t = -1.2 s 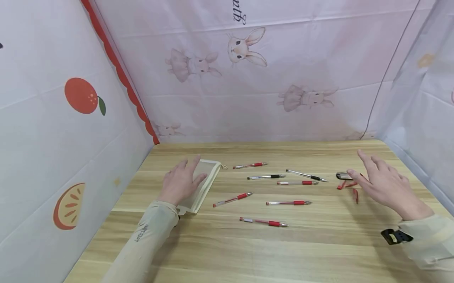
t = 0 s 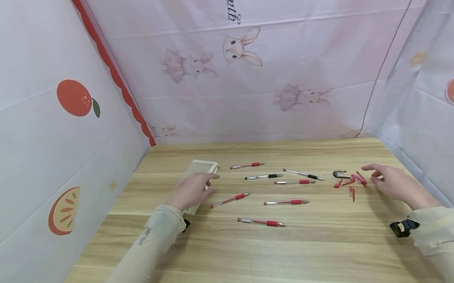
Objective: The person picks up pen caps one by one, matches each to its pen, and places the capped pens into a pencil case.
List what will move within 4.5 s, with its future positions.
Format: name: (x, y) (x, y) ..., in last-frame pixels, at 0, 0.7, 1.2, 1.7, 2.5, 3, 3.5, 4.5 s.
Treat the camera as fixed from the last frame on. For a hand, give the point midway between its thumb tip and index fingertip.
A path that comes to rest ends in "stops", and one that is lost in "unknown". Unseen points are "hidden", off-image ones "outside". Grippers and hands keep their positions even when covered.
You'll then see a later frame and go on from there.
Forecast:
red pen cap: (362, 178) (362, 178) (362, 178) (362, 178) (361, 175) (360, 175) (364, 176) (335, 181)
left hand: (215, 183) (224, 197) (225, 200) (225, 200) (223, 201) stops

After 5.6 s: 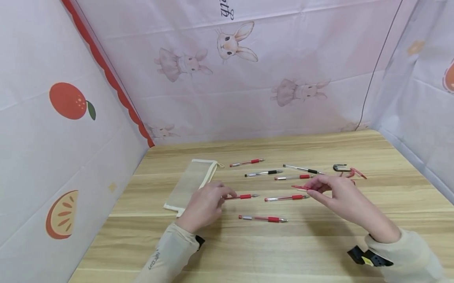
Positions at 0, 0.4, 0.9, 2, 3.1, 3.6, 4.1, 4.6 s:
red gel pen: (238, 197) (239, 197) (242, 198) (248, 200) (253, 201) (255, 203) (254, 203) (253, 206)
red pen cap: (302, 187) (296, 189) (289, 189) (279, 197) (275, 200) (274, 201) (273, 203) (271, 206)
left hand: (226, 198) (228, 198) (230, 199) (235, 200) (241, 201) (247, 204) (246, 203) (243, 206)
right hand: (302, 190) (297, 192) (291, 193) (280, 199) (275, 202) (274, 203) (273, 203) (269, 207)

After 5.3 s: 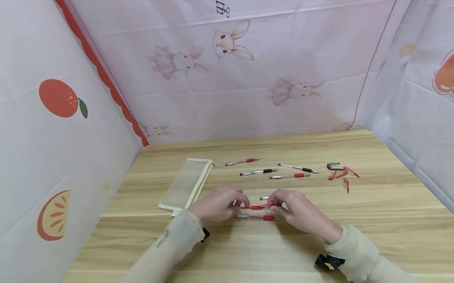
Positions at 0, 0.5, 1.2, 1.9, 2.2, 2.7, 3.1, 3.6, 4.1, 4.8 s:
red gel pen: (250, 208) (253, 202) (252, 195) (251, 193) (251, 194) (250, 195) (249, 195) (247, 195) (243, 192) (234, 190)
red pen cap: (268, 207) (269, 198) (268, 194) (266, 192) (266, 191) (265, 193) (265, 193) (263, 193) (259, 189) (250, 187)
left hand: (240, 209) (245, 204) (248, 196) (245, 195) (245, 196) (245, 197) (246, 196) (244, 196) (239, 194) (230, 191)
right hand: (266, 207) (269, 200) (269, 196) (266, 193) (265, 194) (265, 194) (264, 194) (265, 195) (269, 193) (277, 192)

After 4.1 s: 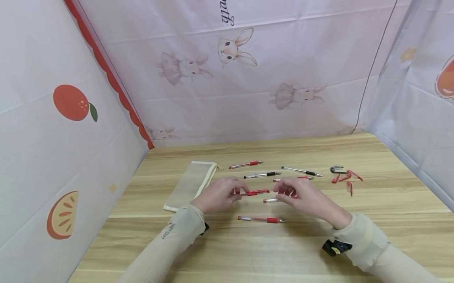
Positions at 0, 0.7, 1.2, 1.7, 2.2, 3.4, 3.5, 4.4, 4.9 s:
red gel pen: (246, 194) (239, 192) stops
red pen cap: (262, 191) (253, 189) (250, 189) stops
left hand: (243, 196) (234, 193) (232, 194) (231, 194) (231, 195) (229, 192) (229, 191) (237, 194) (242, 199)
right hand: (272, 195) (281, 194) (286, 194) (293, 193) (297, 193) (301, 192) (301, 192) (304, 189) (309, 188)

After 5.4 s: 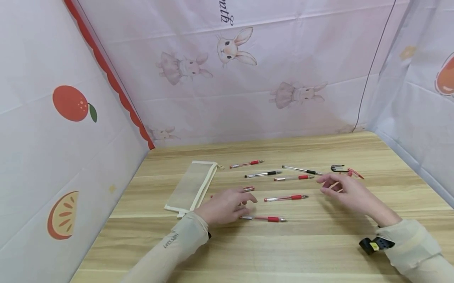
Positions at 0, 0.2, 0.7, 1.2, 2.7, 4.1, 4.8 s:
red gel pen: (262, 219) (262, 219) (262, 219) (262, 219) (262, 218) (248, 200) (239, 194)
left hand: (250, 207) (252, 210) (255, 216) (256, 218) (251, 217) (236, 201) (229, 197)
right hand: (315, 186) (318, 185) (327, 181) (333, 180) (357, 177) (345, 186) (346, 189)

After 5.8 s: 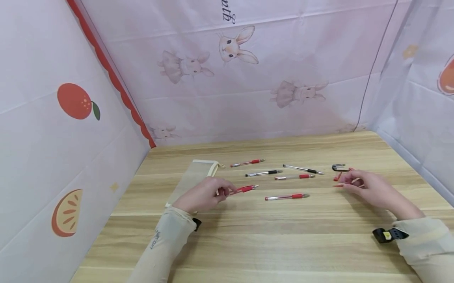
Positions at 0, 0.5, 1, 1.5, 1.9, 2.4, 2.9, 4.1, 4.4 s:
red gel pen: (238, 191) (237, 190) (239, 192) (245, 195) (248, 205) (252, 207) (254, 209) (253, 213) (253, 214)
red pen cap: (341, 186) (317, 178) (299, 184) (286, 192) (278, 202) (274, 207) (272, 208) (271, 213) (271, 213)
left hand: (227, 194) (227, 193) (228, 193) (233, 197) (236, 205) (239, 207) (247, 210) (246, 214) (246, 215)
right hand: (337, 185) (317, 178) (299, 184) (287, 191) (280, 202) (275, 206) (273, 208) (270, 214) (270, 214)

